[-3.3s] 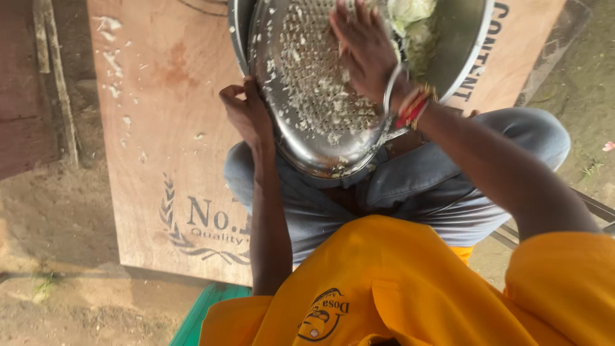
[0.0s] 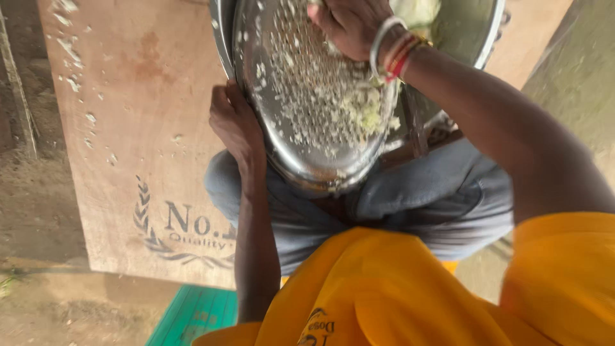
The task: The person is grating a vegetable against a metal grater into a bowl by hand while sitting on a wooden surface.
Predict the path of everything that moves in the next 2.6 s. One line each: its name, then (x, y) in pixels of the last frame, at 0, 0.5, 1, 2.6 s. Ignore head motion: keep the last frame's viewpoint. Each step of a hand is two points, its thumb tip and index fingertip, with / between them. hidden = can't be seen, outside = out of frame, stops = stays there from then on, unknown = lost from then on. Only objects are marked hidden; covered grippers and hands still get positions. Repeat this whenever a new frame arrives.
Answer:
oval steel grater: (315, 82) (299, 62) (311, 60) (315, 70)
handful of cabbage pieces: (334, 38) (337, 25) (340, 13) hidden
left hand: (232, 86)/(242, 105) (214, 64)/(227, 86) (223, 65)/(234, 88) (295, 131)/(272, 117)

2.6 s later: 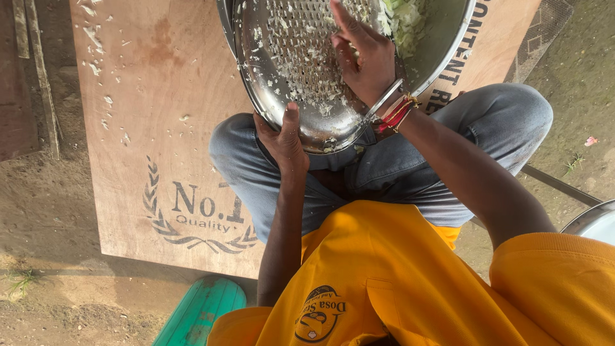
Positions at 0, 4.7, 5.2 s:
oval steel grater: (312, 50) (316, 42) (308, 34)
left hand: (293, 108)/(272, 98) (292, 109)/(275, 93) (278, 106)/(260, 84)
right hand: (342, 44)/(337, 11) (409, 13)/(416, 8) unknown

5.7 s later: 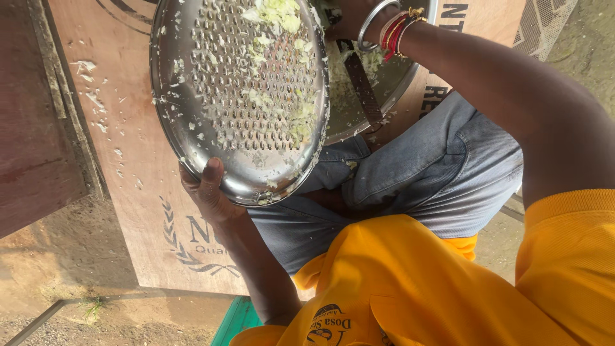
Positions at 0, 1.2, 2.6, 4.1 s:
oval steel grater: (240, 88) (225, 74) (250, 59) (266, 95)
left hand: (217, 165)/(193, 137) (176, 173)/(181, 137) (207, 163)/(207, 128) (240, 179)/(243, 146)
right hand: (323, 36)/outside (385, 9)/outside (355, 60)/(342, 29) (373, 51)/(363, 21)

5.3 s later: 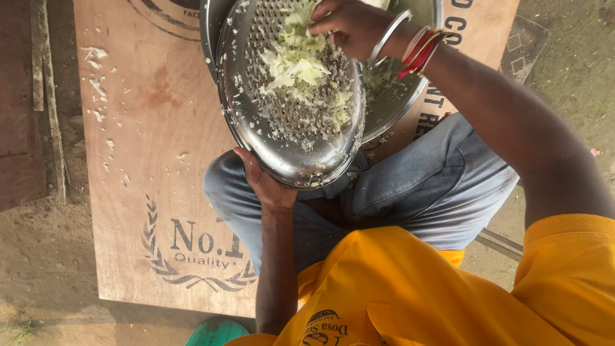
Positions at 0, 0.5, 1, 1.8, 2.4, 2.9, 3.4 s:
left hand: (239, 154)/(256, 125) (240, 154)/(258, 125) (239, 152)/(259, 125) (242, 152)/(261, 125) (244, 150)/(266, 124) (260, 150)/(276, 131) (263, 148)/(279, 127)
right hand: (332, 39)/(309, 29) (383, 47)/(360, 31) (382, 58)/(378, 55) (368, 73)/(364, 64) (322, 81)/(312, 51) outside (275, 83)/(273, 42)

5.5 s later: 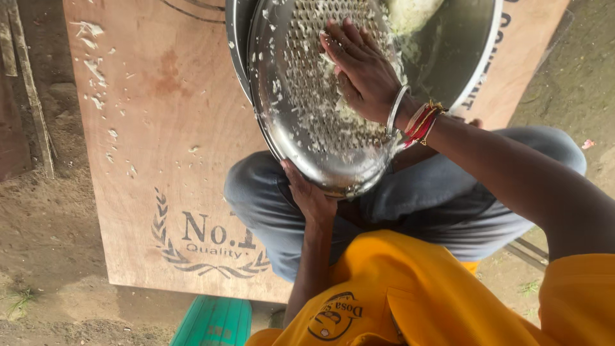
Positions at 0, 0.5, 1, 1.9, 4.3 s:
oval steel grater: (327, 91) (309, 74) (312, 85) (312, 88) (316, 90)
handful of cabbage pieces: (344, 72) (318, 53) (323, 58) (334, 68) hidden
left hand: (334, 178)/(286, 169) (316, 163)/(280, 153) (321, 170)/(277, 161) (327, 172)/(278, 163) (310, 169)/(275, 159)
right hand: (340, 67)/(326, 32) (315, 50)/(301, 14) unknown

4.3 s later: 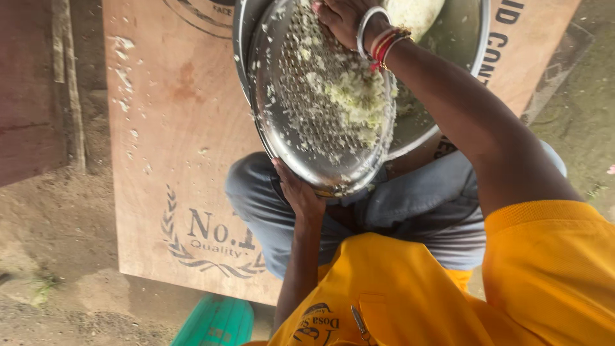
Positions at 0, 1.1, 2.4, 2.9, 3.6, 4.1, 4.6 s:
handful of cabbage pieces: hidden (331, 68) (337, 87) (345, 92) (349, 88) (334, 94) (342, 88)
left hand: (312, 171)/(279, 159) (273, 164)/(285, 148) (289, 162)/(272, 147) (291, 162)/(274, 150) (273, 157)/(287, 140) stops

